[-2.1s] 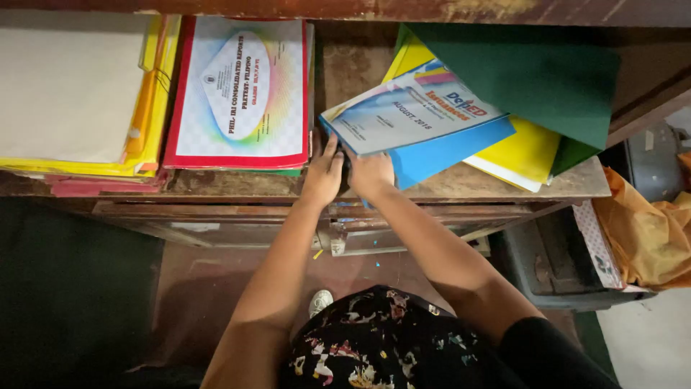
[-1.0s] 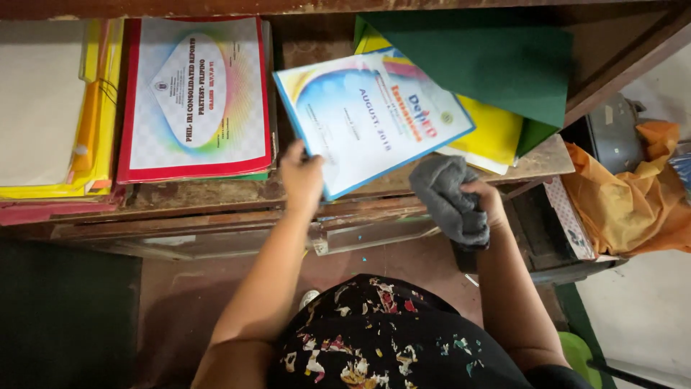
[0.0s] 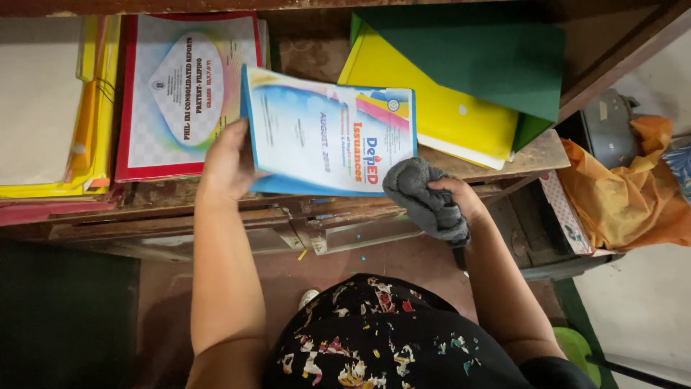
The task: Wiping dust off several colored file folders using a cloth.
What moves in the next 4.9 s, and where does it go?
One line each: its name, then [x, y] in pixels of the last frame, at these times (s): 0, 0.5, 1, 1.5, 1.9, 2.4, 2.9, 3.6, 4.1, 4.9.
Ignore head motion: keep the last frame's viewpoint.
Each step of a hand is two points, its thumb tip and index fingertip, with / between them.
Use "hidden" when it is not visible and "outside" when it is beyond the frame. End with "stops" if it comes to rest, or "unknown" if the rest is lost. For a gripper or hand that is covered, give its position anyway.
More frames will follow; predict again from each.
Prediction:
blue DepED Issuances folder: [329, 135] [328, 122] [331, 134] [338, 122] [330, 127] [326, 134] [332, 136] [348, 140] [370, 187] [344, 122]
gray cloth: [425, 198] [434, 200] [450, 180] [450, 119] [414, 138] [409, 210] [433, 185] [424, 199] [468, 210] [400, 205]
left hand: [248, 119]/[270, 116] [350, 179]/[343, 180] [363, 183]/[355, 174] [368, 187]/[385, 112] [364, 173]/[381, 112] [380, 206]/[378, 183] [417, 208]/[410, 219] [384, 158]/[383, 116] [365, 170]/[363, 159] [293, 159]/[283, 142]
right hand: [425, 184]/[416, 183] [438, 185]/[426, 186] [462, 162]/[443, 153] [462, 146]/[488, 130] [430, 152]/[426, 135] [417, 213]/[414, 196] [441, 183]/[446, 172] [437, 191]/[435, 180] [477, 191]/[476, 180] [404, 196]/[407, 160]

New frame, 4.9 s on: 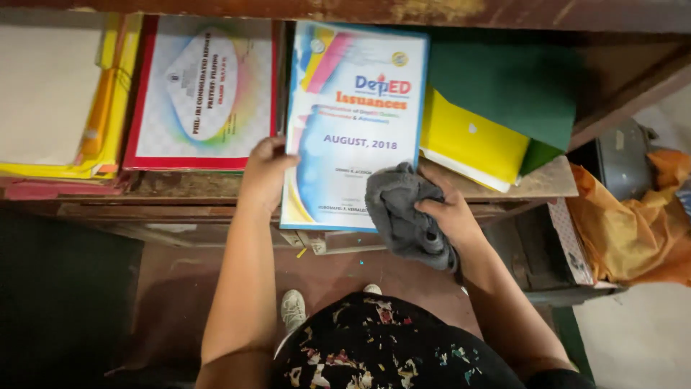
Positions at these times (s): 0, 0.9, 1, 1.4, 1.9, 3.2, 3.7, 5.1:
blue DepED Issuances folder: [354, 128] [129, 89] [97, 78] [41, 64] [67, 78] stops
gray cloth: [406, 216] [209, 173] [179, 159] [117, 136] [240, 161] [456, 203] [462, 218] [406, 114]
yellow Stakeholders Forum folder: [470, 138] [470, 138] [470, 138] [470, 138] [470, 138] [457, 128] [439, 141] [385, 164]
left hand: [304, 161]/[295, 143] [51, 160]/[28, 123] [15, 149]/outside [38, 116]/[10, 92] [159, 113]/[84, 68] [374, 137]/[363, 127] [373, 133]/[349, 134] [335, 187]/[324, 165]
right hand: [412, 207]/[417, 171] [223, 165]/[225, 122] [193, 151]/[195, 109] [121, 124]/[129, 96] [261, 145]/[242, 128] [458, 192]/[475, 162] [462, 193]/[473, 166] [405, 140]/[391, 124]

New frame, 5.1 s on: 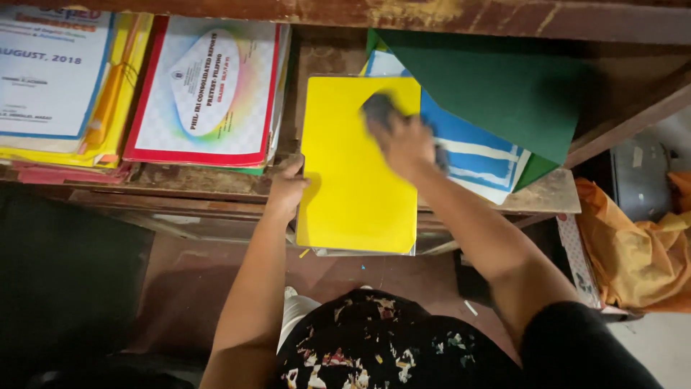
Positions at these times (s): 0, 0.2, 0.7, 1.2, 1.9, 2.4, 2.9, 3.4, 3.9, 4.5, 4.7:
gray cloth: [384, 115] [370, 103] [412, 94] [322, 172] [329, 188] [359, 174] [418, 224] [333, 178] [333, 116] [379, 116] [339, 170]
yellow Stakeholders Forum folder: [360, 164] [357, 167] [361, 166] [370, 153] [363, 148] [329, 133] [349, 166] stops
left hand: [312, 184]/[303, 162] [316, 187]/[305, 163] [314, 181]/[306, 165] [324, 174]/[323, 165] [323, 171]/[328, 165] [310, 156]/[325, 154] [311, 205]/[310, 180] [322, 205]/[313, 173] [317, 202]/[315, 171] [312, 197]/[313, 172] [315, 202]/[310, 175]
right hand: [382, 140]/[370, 124] [363, 129]/[356, 110] [401, 112]/[394, 87] [321, 205]/[312, 176] [332, 225]/[321, 199] [328, 193]/[357, 149] [383, 201]/[393, 182] [336, 213]/[324, 192] [333, 149]/[326, 132] [367, 146]/[372, 128] [345, 201]/[339, 184]

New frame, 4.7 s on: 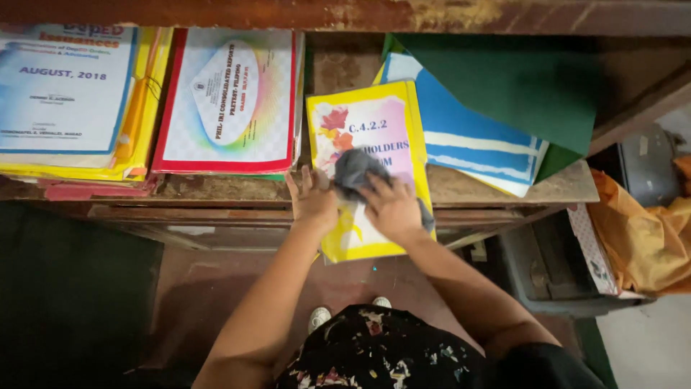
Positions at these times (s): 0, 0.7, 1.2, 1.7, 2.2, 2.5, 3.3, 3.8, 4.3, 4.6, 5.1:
gray cloth: [361, 175] [331, 200] [473, 185] [458, 208] [435, 207] [428, 209] [443, 219] [400, 143] [372, 199] [444, 139] [402, 129]
yellow Stakeholders Forum folder: [369, 169] [376, 162] [389, 165] [395, 179] [402, 168] [406, 166] [390, 194] [369, 179] [360, 144] [353, 146] [350, 144]
left hand: [338, 208]/[331, 181] [341, 206]/[339, 207] [326, 206]/[328, 201] [338, 178]/[330, 178] [403, 219]/[377, 174] [400, 254]/[397, 196] [349, 226]/[362, 215] [334, 180]/[348, 166] [327, 187]/[328, 150] stops
right hand: [368, 206]/[360, 189] [337, 228]/[330, 213] [462, 202]/[476, 181] [460, 197]/[456, 200] [437, 209]/[456, 186] [428, 207]/[450, 192] [463, 218]/[445, 214] [425, 140]/[408, 136] [391, 222]/[377, 208] [437, 168]/[447, 144] [412, 154]/[418, 137]

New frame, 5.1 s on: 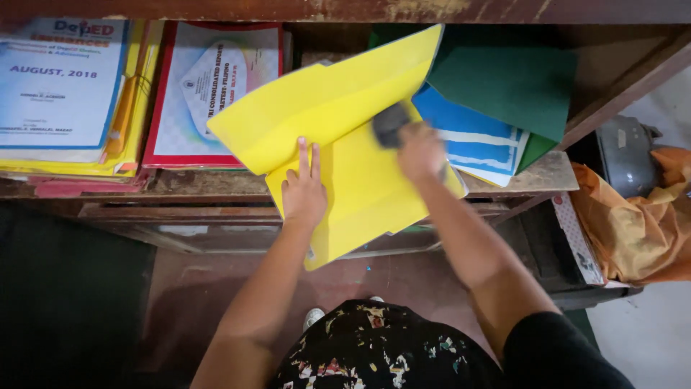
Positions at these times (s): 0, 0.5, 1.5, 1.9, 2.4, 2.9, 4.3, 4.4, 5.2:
gray cloth: [392, 126] [340, 163] [327, 231] [328, 125] [383, 73] [393, 65] [452, 153] [459, 151] [426, 202]
yellow Stakeholders Forum folder: [340, 140] [344, 137] [337, 136] [340, 147] [349, 149] [341, 153] [353, 175] [355, 172] [376, 179]
left hand: [317, 184]/[313, 146] [321, 210]/[315, 146] [269, 151]/[276, 166] [273, 152]/[246, 139] [272, 157]/[263, 140] [269, 161]/[262, 144] [369, 264]/[383, 225] [384, 267]/[381, 226] [342, 202]/[320, 176]
right hand: [402, 151]/[407, 134] [343, 174]/[339, 169] [341, 220]/[335, 227] [335, 155]/[340, 140] [387, 89]/[387, 80] [404, 63]/[400, 50] [447, 128]/[458, 133] [464, 129]/[477, 144] [417, 185]/[425, 179]

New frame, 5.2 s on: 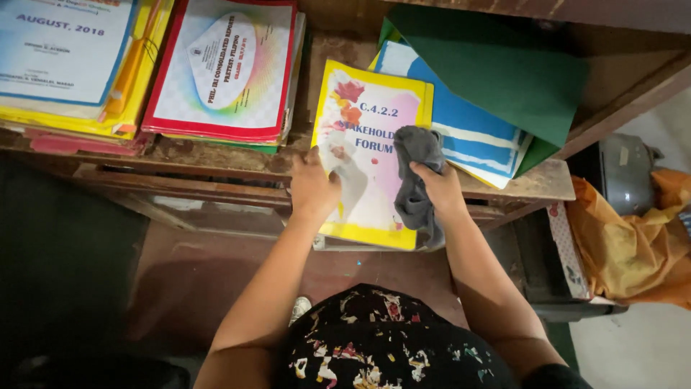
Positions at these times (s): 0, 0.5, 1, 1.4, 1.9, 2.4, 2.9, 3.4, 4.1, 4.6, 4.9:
gray cloth: [417, 182] [381, 168] [277, 133] [178, 101] [81, 53] [69, 55] [89, 60] [248, 120] [439, 159] [465, 172] [417, 130]
yellow Stakeholders Forum folder: [369, 153] [326, 142] [243, 119] [163, 93] [88, 66] [92, 80] [71, 57] [94, 47] stops
blue folder with torn white paper: [464, 119] [464, 119] [464, 119] [464, 119] [464, 119] [464, 119] [464, 119] [464, 119] [435, 128] [381, 148] [363, 156]
left hand: [334, 175]/[315, 149] [295, 175]/[270, 149] [180, 140]/[165, 128] [62, 92]/[48, 83] outside [10, 42]/outside [42, 76]/[16, 29] [244, 165]/[235, 129] [378, 127]/[357, 106] [328, 170]/[330, 158] [314, 149]/[304, 153]
right hand: [409, 163]/[418, 160] [368, 159]/[377, 147] [269, 135]/[282, 118] [169, 105]/[183, 82] [72, 60]/[88, 17] [69, 85]/[90, 48] [123, 84]/[110, 55] [270, 129]/[259, 116] [442, 175]/[485, 138] [460, 164]/[477, 137] [412, 146]/[436, 92]

